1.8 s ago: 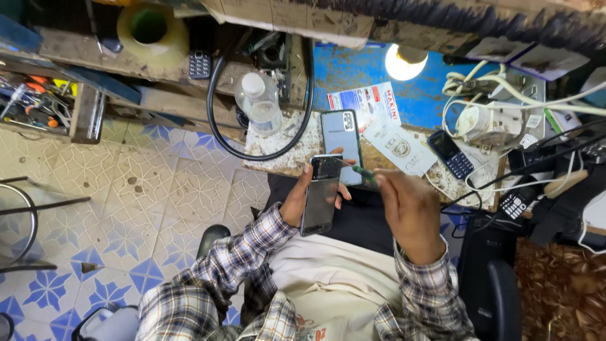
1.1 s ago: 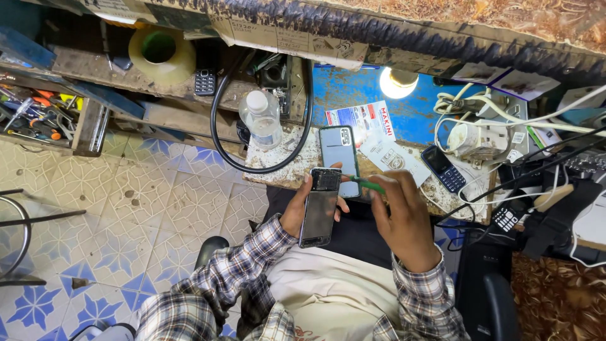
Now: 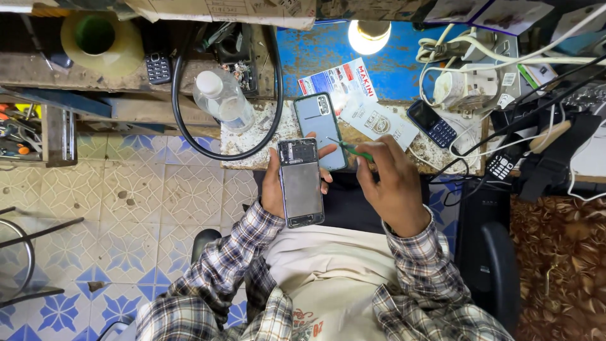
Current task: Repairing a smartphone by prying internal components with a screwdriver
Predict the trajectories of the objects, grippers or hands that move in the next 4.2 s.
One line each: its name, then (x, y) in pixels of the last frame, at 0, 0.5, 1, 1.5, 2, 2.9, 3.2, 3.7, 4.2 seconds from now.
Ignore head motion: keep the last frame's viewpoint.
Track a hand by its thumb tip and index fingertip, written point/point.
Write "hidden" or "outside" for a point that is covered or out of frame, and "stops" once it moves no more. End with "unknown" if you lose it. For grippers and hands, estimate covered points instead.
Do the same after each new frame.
green-handled screwdriver: (358, 152) (352, 158) (352, 158) (354, 154) (352, 153) (346, 159) (342, 158) (340, 156) (351, 155)
left hand: (271, 149)/(317, 135) (273, 147)/(323, 140) (275, 148)/(322, 137) (273, 152)/(320, 136) (274, 152)/(320, 136) (279, 161)/(316, 138) (279, 159)/(317, 136) stops
right hand: (363, 156)/(357, 149) (354, 161)/(349, 156) (357, 162)/(350, 155) (364, 158)/(357, 153) (364, 155)/(357, 152) (356, 163)/(349, 156) (353, 163)/(342, 154) (353, 165)/(344, 155) (349, 159)/(347, 149)

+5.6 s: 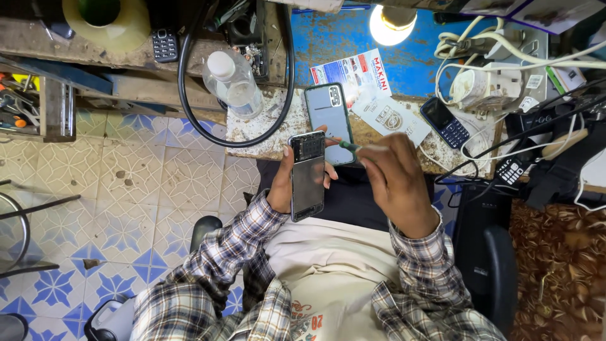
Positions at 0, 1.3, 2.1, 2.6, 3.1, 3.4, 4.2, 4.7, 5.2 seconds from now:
green-handled screwdriver: (354, 149) (362, 153) (364, 155) (364, 155) (366, 156) (366, 156) (362, 157) (370, 163) (341, 138)
left hand: (283, 146)/(325, 128) (289, 143)/(329, 131) (284, 142)/(332, 132) (284, 143)/(331, 132) (285, 144)/(332, 134) (285, 145)/(331, 133) (284, 142)/(330, 132) (283, 144)/(330, 130) (291, 154)/(338, 152)
right hand: (363, 160)/(357, 152) (361, 156)/(362, 139) (372, 160)/(370, 158) (373, 159)/(370, 157) (376, 158)/(369, 158) (367, 161)/(365, 150) (363, 163)/(363, 152) (357, 159)/(362, 158) (330, 143)/(334, 138)

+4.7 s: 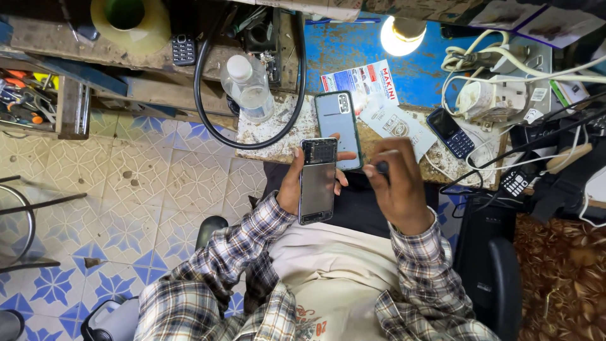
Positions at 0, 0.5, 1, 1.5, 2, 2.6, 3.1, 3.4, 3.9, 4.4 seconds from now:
green-handled screwdriver: (379, 168) (350, 143) (348, 146) (353, 142) (362, 141) (400, 170) (343, 175) (333, 177) (335, 176) (332, 182)
left hand: (294, 148)/(339, 136) (301, 158)/(347, 158) (311, 164)/(345, 151) (295, 150)/(349, 155) (278, 142)/(329, 131) (276, 143)/(325, 128) (275, 145)/(333, 130) (279, 146)/(333, 131) (282, 140)/(344, 139) (294, 148)/(327, 129)
right hand: (366, 164)/(371, 163) (339, 148)/(343, 143) (342, 153)/(347, 149) (348, 151)/(351, 145) (355, 145)/(362, 142) (409, 168)/(399, 148) (350, 178)/(363, 172) (340, 178)/(347, 175) (340, 180)/(344, 176) (340, 189)/(336, 181)

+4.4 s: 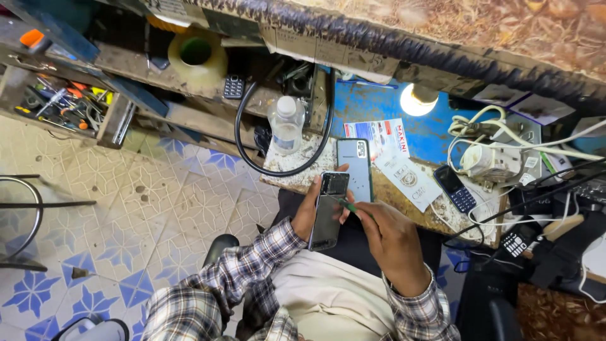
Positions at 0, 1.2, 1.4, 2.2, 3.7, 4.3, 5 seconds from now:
green-handled screwdriver: (351, 207) (357, 209) (356, 205) (365, 207) (371, 203) (370, 203) (358, 205)
left hand: (318, 177)/(348, 165) (319, 178)/(350, 172) (320, 178)/(352, 174) (324, 184)/(357, 182) (317, 175)/(363, 179) (314, 174)/(361, 176) (311, 176)/(355, 171)
right hand: (358, 214)/(355, 207) (367, 210)/(360, 202) (356, 212)/(357, 193) (359, 213)/(364, 192) (379, 208)/(378, 202) (380, 206)/(380, 202) (365, 215)/(355, 208)

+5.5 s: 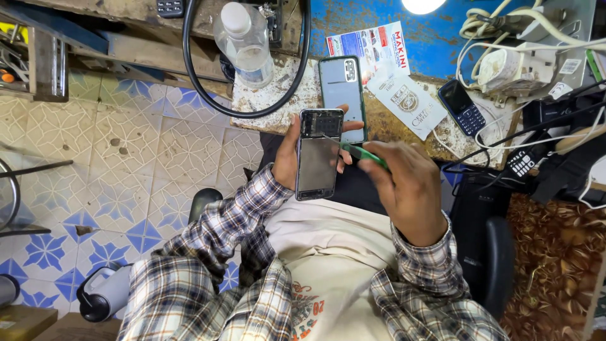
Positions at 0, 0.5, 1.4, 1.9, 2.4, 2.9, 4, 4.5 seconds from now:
green-handled screwdriver: (360, 153) (364, 151) (364, 154) (378, 149) (380, 139) (384, 144) (374, 147) (369, 149)
right hand: (362, 163)/(363, 147) (364, 160)/(366, 144) (368, 161)/(368, 155) (383, 155)/(382, 151) (383, 143)/(382, 139) (389, 147)/(387, 143) (383, 145)/(383, 146) (368, 152)/(365, 146)

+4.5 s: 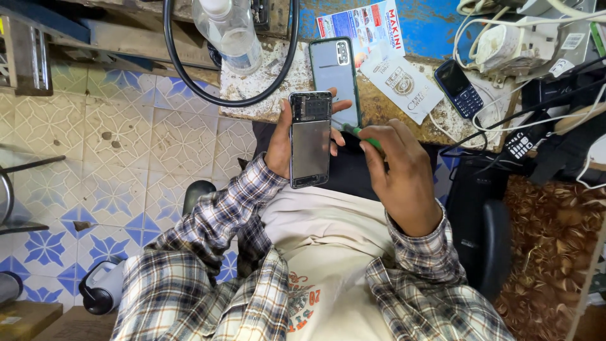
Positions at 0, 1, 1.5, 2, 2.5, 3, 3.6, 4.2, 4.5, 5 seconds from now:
right hand: (362, 138)/(359, 132) (370, 141)/(359, 137) (377, 126)/(370, 123) (366, 136)/(363, 130) (360, 138)/(355, 129) (358, 137)/(365, 112) (374, 129)/(367, 117) (367, 137)/(370, 109) (368, 136)/(367, 118) (374, 139)/(369, 131)

